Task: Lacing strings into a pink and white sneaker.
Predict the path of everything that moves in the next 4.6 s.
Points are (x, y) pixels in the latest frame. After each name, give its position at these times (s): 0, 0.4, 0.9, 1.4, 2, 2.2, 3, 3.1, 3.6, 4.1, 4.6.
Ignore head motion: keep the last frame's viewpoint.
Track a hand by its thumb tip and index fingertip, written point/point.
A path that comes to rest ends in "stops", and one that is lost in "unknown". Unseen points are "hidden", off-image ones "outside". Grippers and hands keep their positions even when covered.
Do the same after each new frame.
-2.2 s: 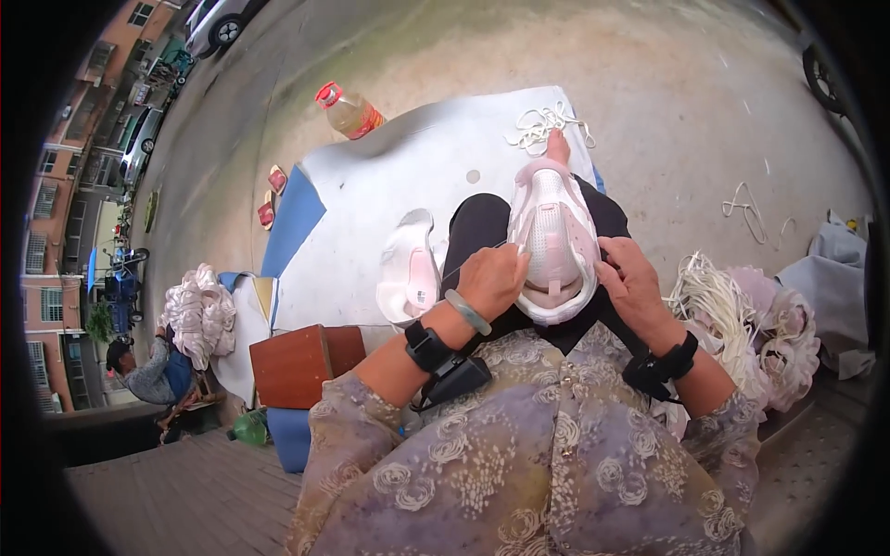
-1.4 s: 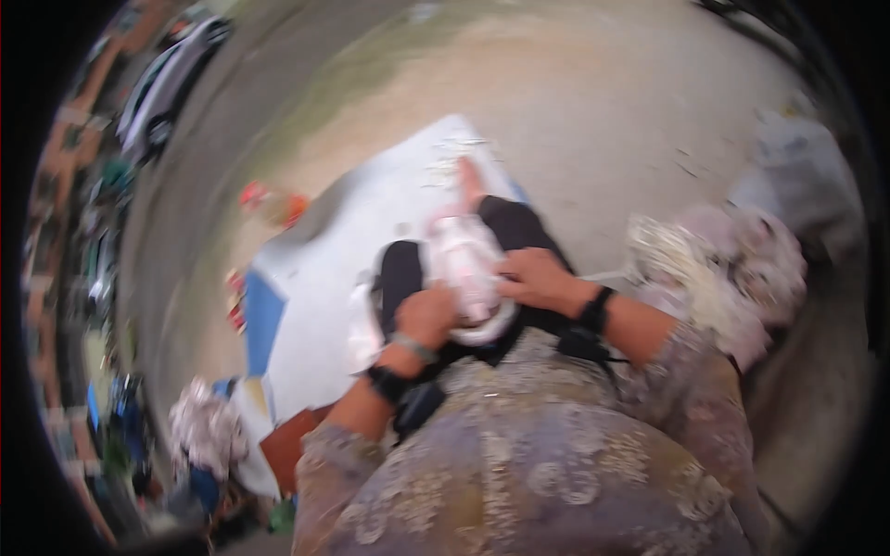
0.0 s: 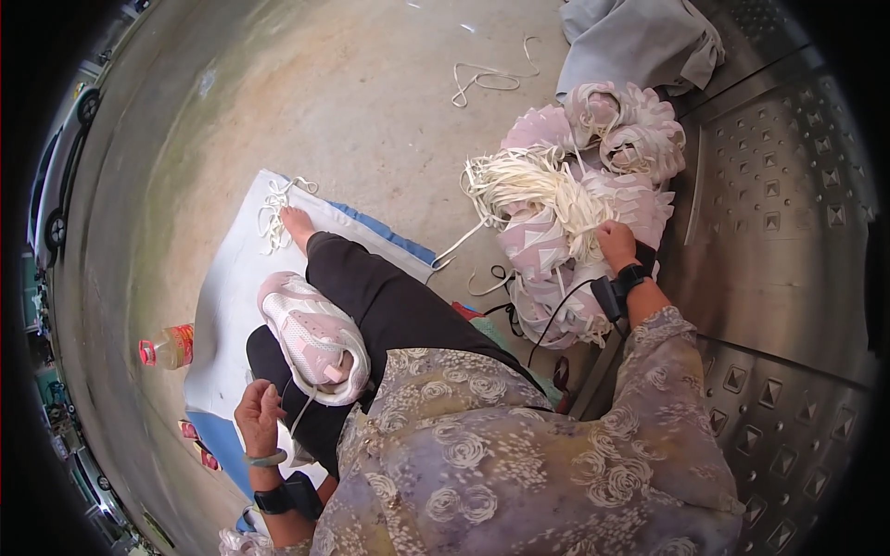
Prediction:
white shoelace: hidden (587, 246) (594, 248) (585, 249) (574, 274) (571, 281) (605, 294) (601, 328) (391, 308) (347, 270) (315, 284)
left hand: (270, 389)/(272, 385) (278, 394)/(279, 392) (280, 383)/(281, 382) (284, 397)/(285, 398) (288, 398)/(282, 394) (298, 387)/(290, 385) (278, 380)/(276, 378) (276, 377)/(273, 375) (302, 357)/(289, 296) (289, 374)/(298, 372) (288, 352)/(295, 347)
right hand: (596, 229)/(598, 231) (590, 243)/(593, 243) (592, 249)/(589, 248) (590, 247)/(590, 245) (599, 247)/(596, 246) (613, 278)/(611, 282) (616, 318)/(615, 313) (609, 324)/(609, 318) (401, 317)/(409, 313) (428, 160)/(432, 159) (296, 343)/(291, 327)

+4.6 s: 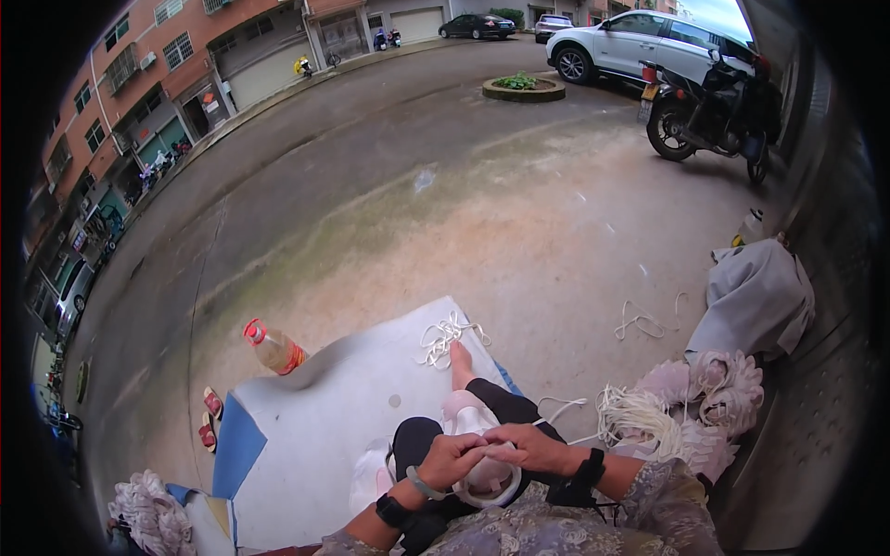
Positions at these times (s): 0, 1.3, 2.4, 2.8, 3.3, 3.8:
white shoelace: (535, 421) (500, 456) (482, 433) stops
left hand: (485, 451)/(485, 451) (490, 463)/(481, 463) (476, 437)/(468, 436) stops
right hand: (495, 450)/(491, 437) (493, 462)/(490, 456) (497, 430)/(496, 429) stops

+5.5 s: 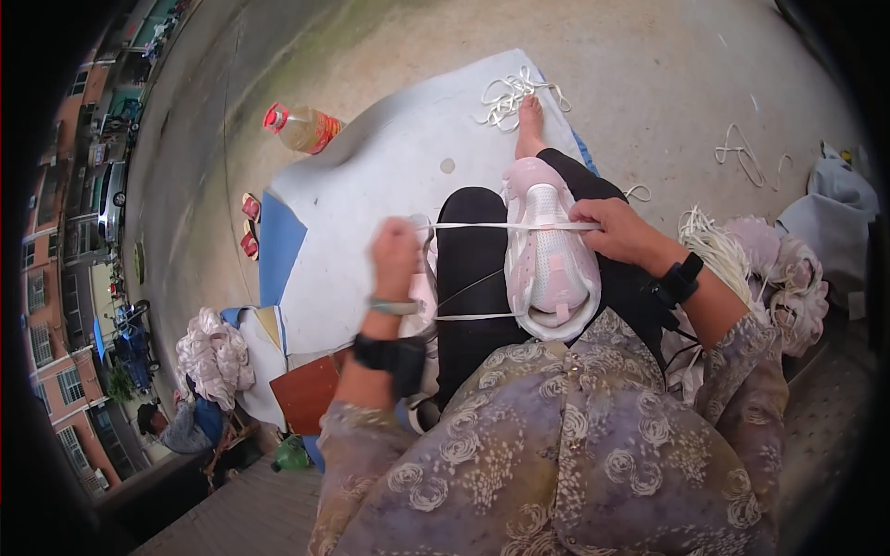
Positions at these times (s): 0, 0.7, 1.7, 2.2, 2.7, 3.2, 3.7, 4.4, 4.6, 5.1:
white shoelace: (508, 225) (550, 227) (548, 213) (532, 244) (543, 227) (541, 227) (533, 231) (503, 234) (505, 235) (516, 232)
left hand: (414, 228)/(415, 238) (501, 243)/(505, 236) (174, 270)/(173, 260) (168, 274)/(173, 272) (476, 237)/(481, 256) (475, 206)/(492, 223) (438, 210)/(467, 209) (478, 209)/(495, 205) (488, 220)/(505, 218) (518, 236)/(520, 247)
right hand: (587, 230)/(580, 222) (616, 231)/(618, 228) unknown

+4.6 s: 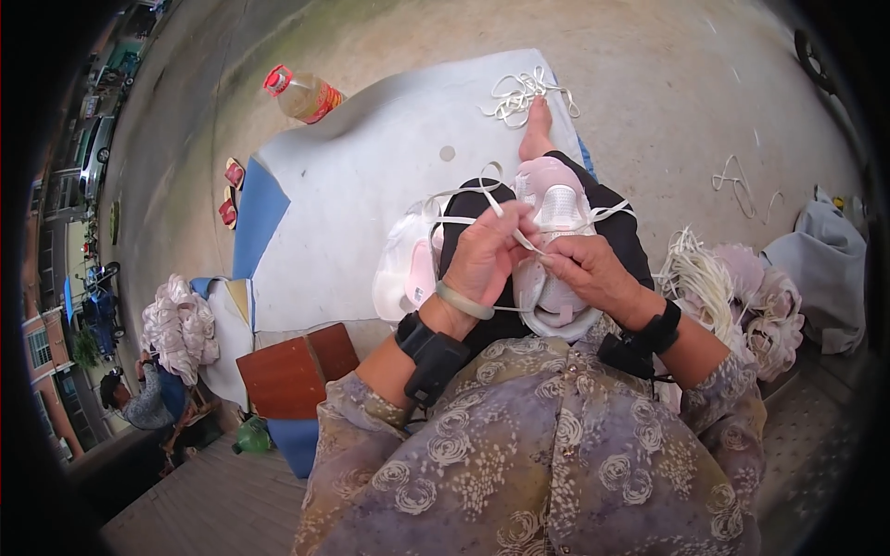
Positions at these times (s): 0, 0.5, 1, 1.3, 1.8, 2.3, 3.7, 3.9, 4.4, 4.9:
white shoelace: (521, 231) (529, 230) (528, 211) (532, 210) (537, 213) (539, 215) (572, 232) (567, 235) (564, 236) (559, 238)
left hand: (509, 214)/(524, 213) (529, 234)/(529, 245) (530, 224)/(527, 236) (534, 224)/(522, 234) (543, 225)/(531, 229) (547, 258)/(540, 227) (539, 251)/(542, 239) (529, 239)/(529, 226) (521, 221)/(533, 211) (504, 203)/(514, 192)
right hand: (546, 263)/(548, 264) (575, 258)/(563, 244) (574, 248)/(560, 227) (573, 250)/(558, 224) (570, 250)/(559, 225) (567, 249)/(555, 225) (722, 355)/(729, 357) (678, 323)/(685, 320) (594, 265)/(598, 252) (613, 298)/(617, 301)

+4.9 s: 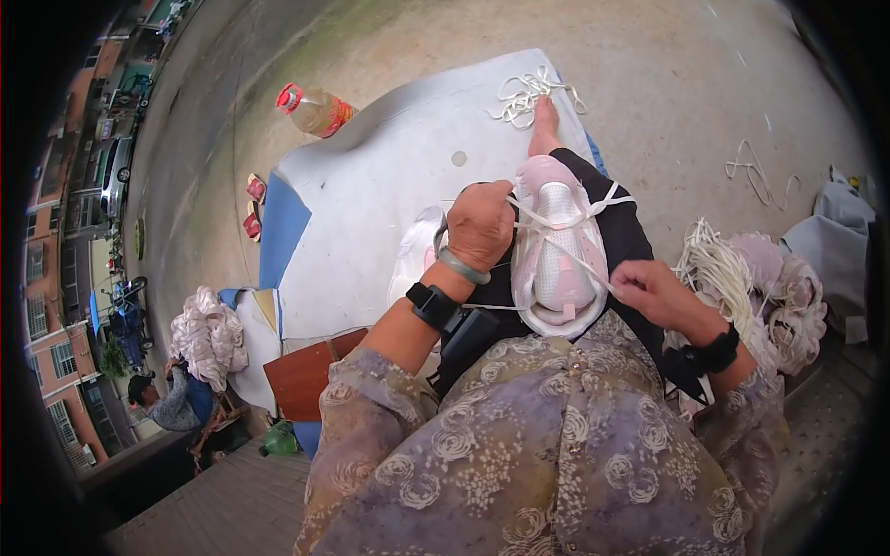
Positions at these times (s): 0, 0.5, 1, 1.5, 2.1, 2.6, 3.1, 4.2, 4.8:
pink and white sneaker: (558, 247) (558, 248) (556, 251) (561, 250) (562, 249) (557, 251) (558, 249) (557, 248) (560, 267)
white shoelace: (559, 234) (565, 232) (574, 221) (580, 226) (584, 225) (525, 241) (551, 233) (554, 236) (577, 302)
left hand: (503, 202)/(511, 191) (523, 229)/(528, 216) (552, 237)/(546, 206) (563, 244)/(555, 225) (567, 247)/(562, 241) (326, 354)/(324, 363) (519, 247)/(509, 241) (533, 303)/(531, 296) (441, 419)/(471, 401)
right hand: (617, 291)/(622, 295) (681, 335)/(682, 334) (574, 262)/(584, 216) (597, 262)/(589, 230) (592, 259)/(580, 223) (576, 259)/(579, 226) (576, 218)/(580, 221) (582, 264)/(587, 235) (724, 316)/(708, 301)

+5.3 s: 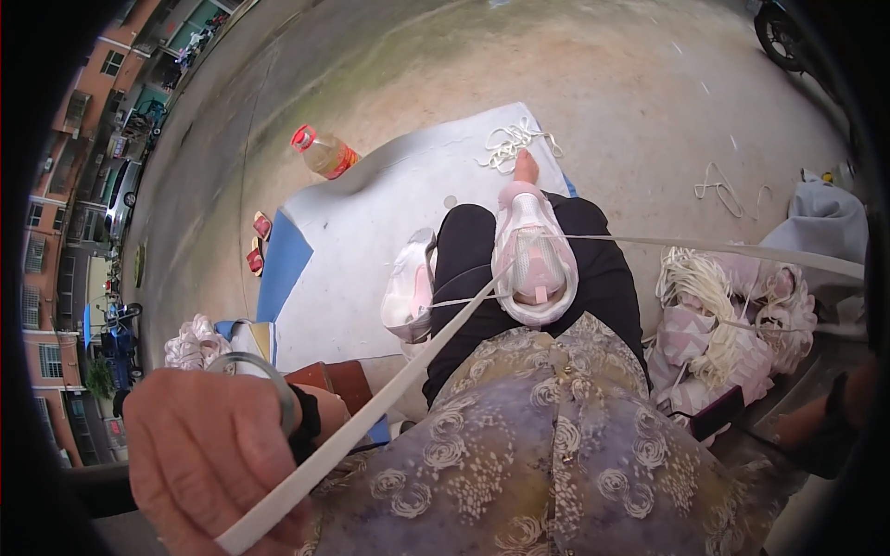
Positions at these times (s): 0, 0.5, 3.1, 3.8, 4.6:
white shoelace: (535, 242) (575, 266) (582, 158) (598, 104) (590, 262)
left hand: (189, 546)/outside (353, 277)/(384, 275) (526, 202)/(531, 176) (583, 164)/(601, 148) (573, 322)/(551, 319)

